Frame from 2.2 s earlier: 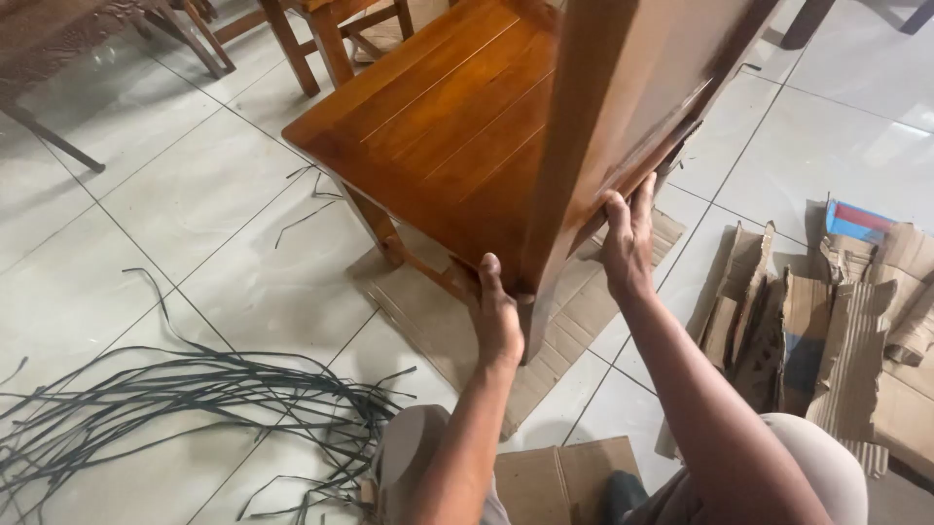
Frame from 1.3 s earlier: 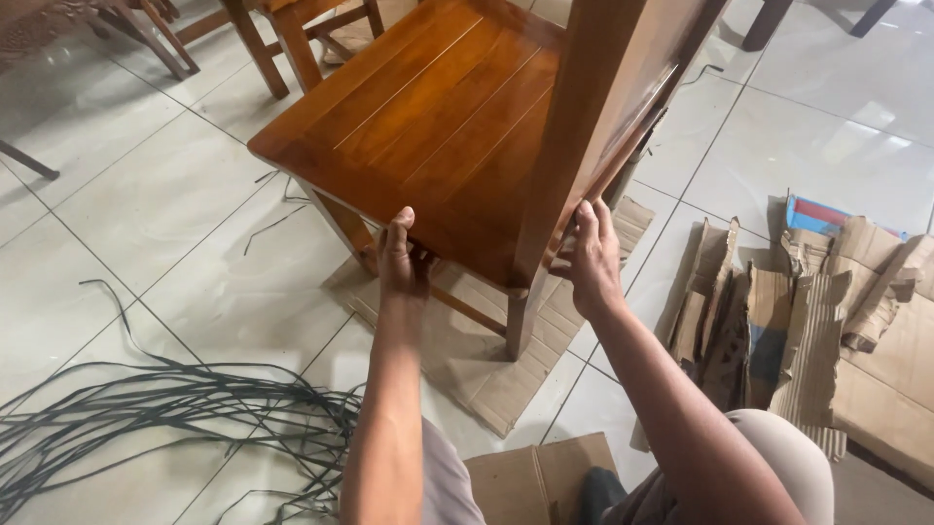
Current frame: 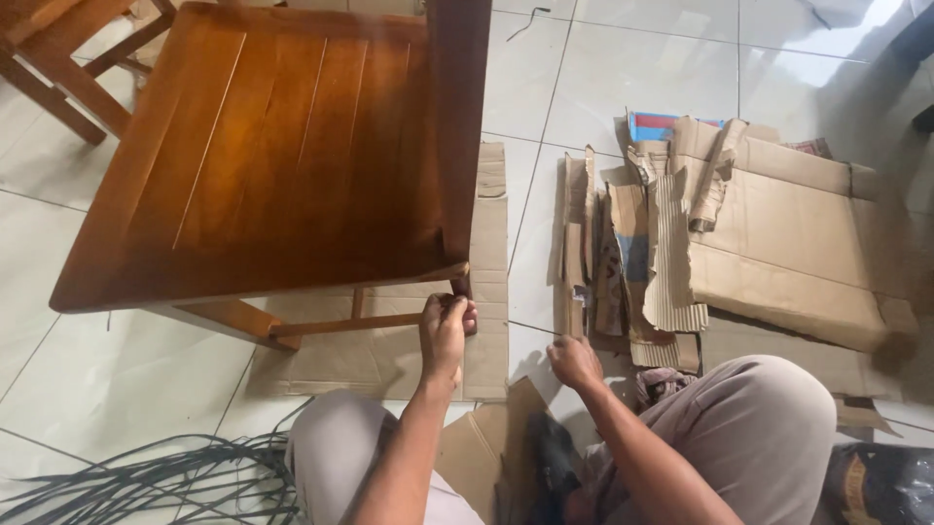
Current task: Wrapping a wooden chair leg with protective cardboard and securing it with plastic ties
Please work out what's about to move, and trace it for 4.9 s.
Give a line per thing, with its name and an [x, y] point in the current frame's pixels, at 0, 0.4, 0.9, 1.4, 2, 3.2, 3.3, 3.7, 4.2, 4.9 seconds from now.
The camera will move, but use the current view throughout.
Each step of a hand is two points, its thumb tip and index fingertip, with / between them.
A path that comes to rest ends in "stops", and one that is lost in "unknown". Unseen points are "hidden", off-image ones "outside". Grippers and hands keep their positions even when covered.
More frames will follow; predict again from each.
long corrugated cardboard strip: [670, 251] [670, 251] [682, 241] [645, 243] [537, 334] [468, 289] stops
left hand: [463, 297]/[461, 300] [526, 337]/[523, 339] [554, 340]/[552, 337] [554, 316]/[537, 304] [534, 353]/[538, 318] [454, 298]/[450, 283] [463, 298]/[468, 297] [504, 301]/[477, 271] [510, 291]/[485, 262] [504, 285]/[496, 266]
right hand: [548, 349]/[554, 344] [598, 312]/[598, 306] [655, 313]/[659, 301] [592, 356]/[602, 330] [551, 389]/[542, 385] [464, 305]/[484, 250] [463, 303]/[482, 247] [465, 304]/[466, 259] [468, 277]/[453, 263] [465, 311]/[471, 299]

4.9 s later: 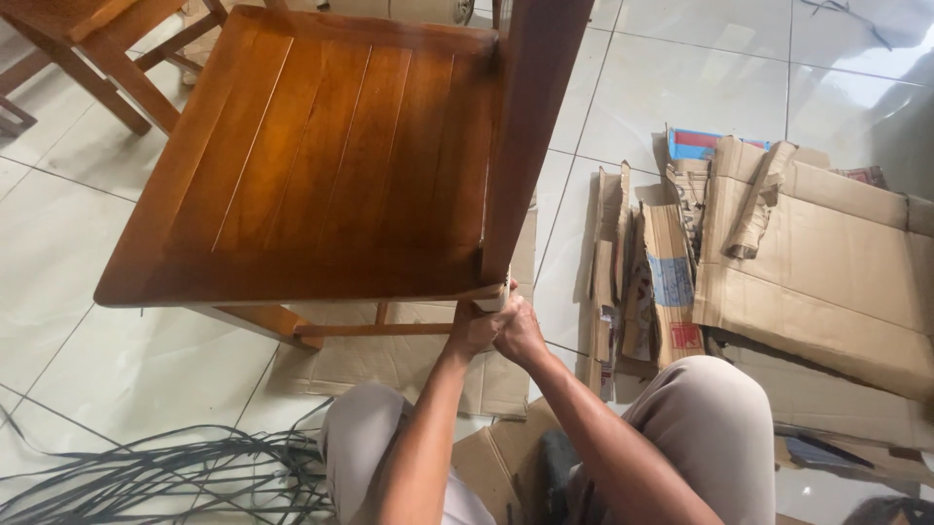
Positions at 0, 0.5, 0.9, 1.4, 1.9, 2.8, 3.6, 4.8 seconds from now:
left hand: [526, 303]/[518, 284] [528, 310]/[512, 287] [519, 330]/[472, 270] [519, 335]/[474, 294] [487, 349]/[452, 302] [433, 404]/[424, 383] [337, 520]/[344, 518] outside
right hand: [483, 326]/[489, 313] [482, 320]/[489, 304] [482, 334]/[521, 284] [481, 343]/[517, 287] [487, 358]/[524, 306] [496, 386]/[496, 376] [402, 477]/[401, 464] [397, 487]/[395, 477]

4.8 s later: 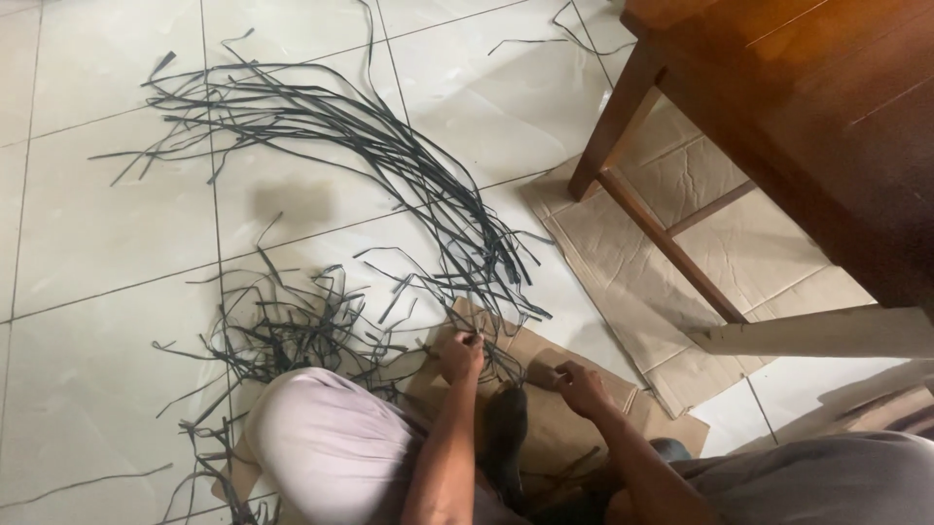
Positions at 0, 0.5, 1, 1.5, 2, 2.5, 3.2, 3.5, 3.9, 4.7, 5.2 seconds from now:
long corrugated cardboard strip: [817, 334] [817, 334] [817, 334] [817, 334] [817, 334] [817, 334] [817, 334] [817, 334] [813, 338] [860, 341] [850, 343]
thin dark plastic tie: hidden hidden hidden hidden [550, 328] [607, 349] [717, 399] [781, 414] [841, 401] [879, 378] [892, 359]
left hand: [479, 336]/[470, 338] [449, 325]/[449, 328] [465, 327]/[464, 324] [493, 318]/[492, 316] [549, 334]/[554, 327] [596, 357]/[604, 360] [696, 379]/[724, 346] [819, 416]/[802, 332] [856, 395]/[828, 317] [931, 390]/[877, 317] [855, 380]/[849, 341]
right hand: [559, 380]/[556, 371] [560, 380]/[556, 371] [559, 383]/[557, 376] [572, 398]/[568, 390] [574, 384]/[572, 377] [612, 341]/[610, 341] [724, 389]/[719, 392] [795, 418]/[798, 405] [824, 383]/[820, 381] [878, 380]/[868, 368] [903, 357]/[901, 337]

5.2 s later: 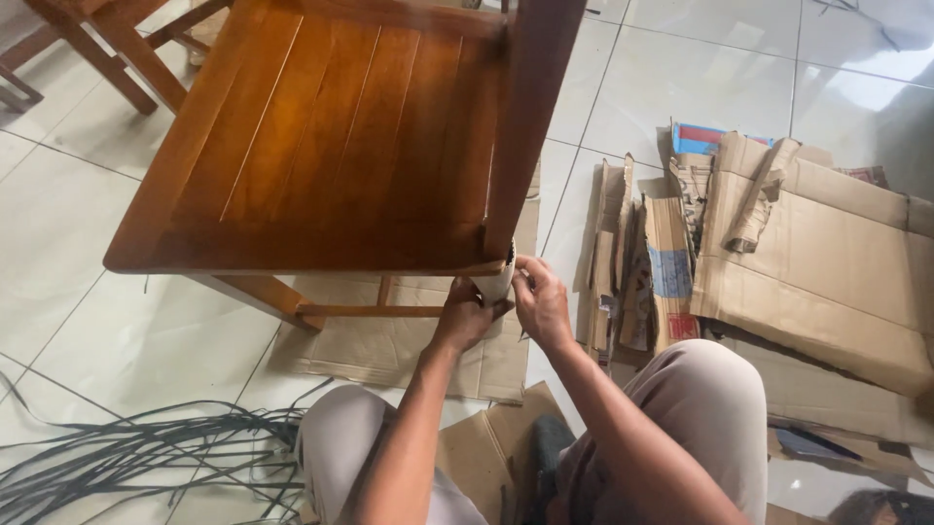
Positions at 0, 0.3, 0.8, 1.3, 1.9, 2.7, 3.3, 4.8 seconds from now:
thin dark plastic tie: [514, 280] [512, 298] [491, 293] [486, 295] [483, 308] [499, 319] stops
left hand: [516, 306]/[499, 279] [498, 308]/[488, 272] [471, 286]/[470, 272] [461, 282]/[462, 290] [477, 312]/[484, 317] [497, 325]/[503, 331] stops
right hand: [515, 275]/[505, 262] [488, 303]/[489, 271] [473, 304]/[490, 271] [472, 299]/[491, 271] [471, 302]/[492, 276] [502, 338]/[498, 335] [505, 317]/[505, 311] [502, 349]/[504, 339]

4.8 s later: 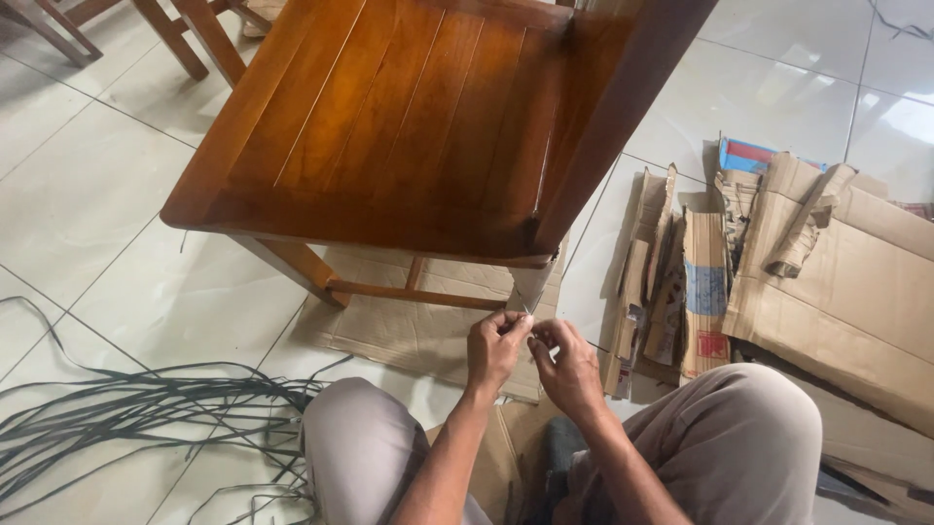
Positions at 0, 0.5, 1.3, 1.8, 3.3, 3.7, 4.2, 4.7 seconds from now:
thin dark plastic tie: [530, 311] [528, 310] [527, 317] [528, 310] [526, 307] [527, 292] [533, 297] [535, 297]
left hand: [533, 322]/[533, 320] [529, 318]/[529, 318] [521, 327]/[521, 328] [525, 309]/[521, 311] [511, 309]/[508, 311] [497, 298]/[495, 298] [510, 311]/[517, 315] [510, 305]/[519, 312]
right hand: [532, 341]/[535, 332] [535, 329]/[533, 319] [538, 339]/[528, 324] [529, 325]/[529, 325] [550, 319]/[545, 315] [562, 291]/[565, 292] [553, 294]/[556, 292] [553, 294]/[552, 294]

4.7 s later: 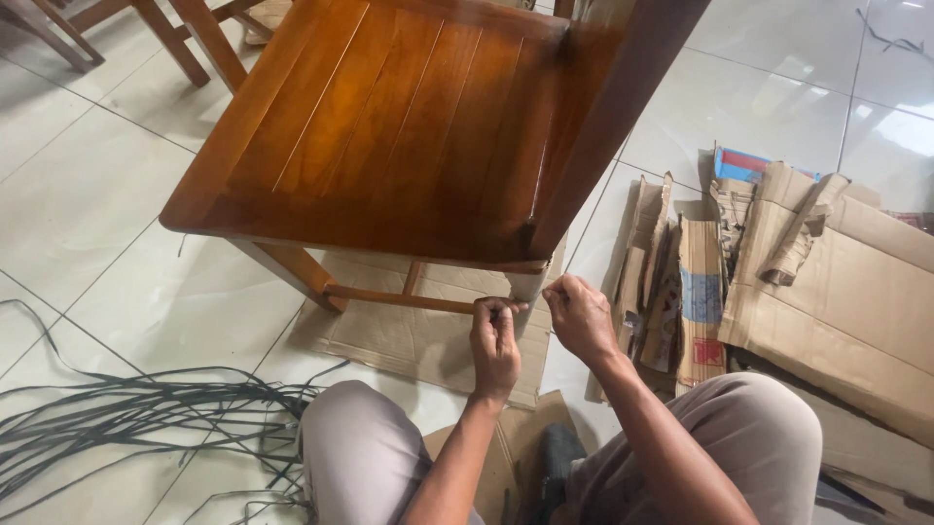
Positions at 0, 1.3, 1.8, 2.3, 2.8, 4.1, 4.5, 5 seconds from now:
left hand: [504, 308]/[513, 314] [526, 308]/[527, 303] [531, 302]/[542, 294] [532, 296]/[534, 295] [528, 296]/[531, 296] [528, 297]/[533, 295] [526, 303]/[529, 299] [527, 301]/[528, 301]
right hand: [547, 298]/[547, 298] [531, 304]/[528, 302] [538, 305]/[532, 301] [537, 303]/[536, 303] [537, 301]/[546, 303] [537, 305]/[535, 300] stops

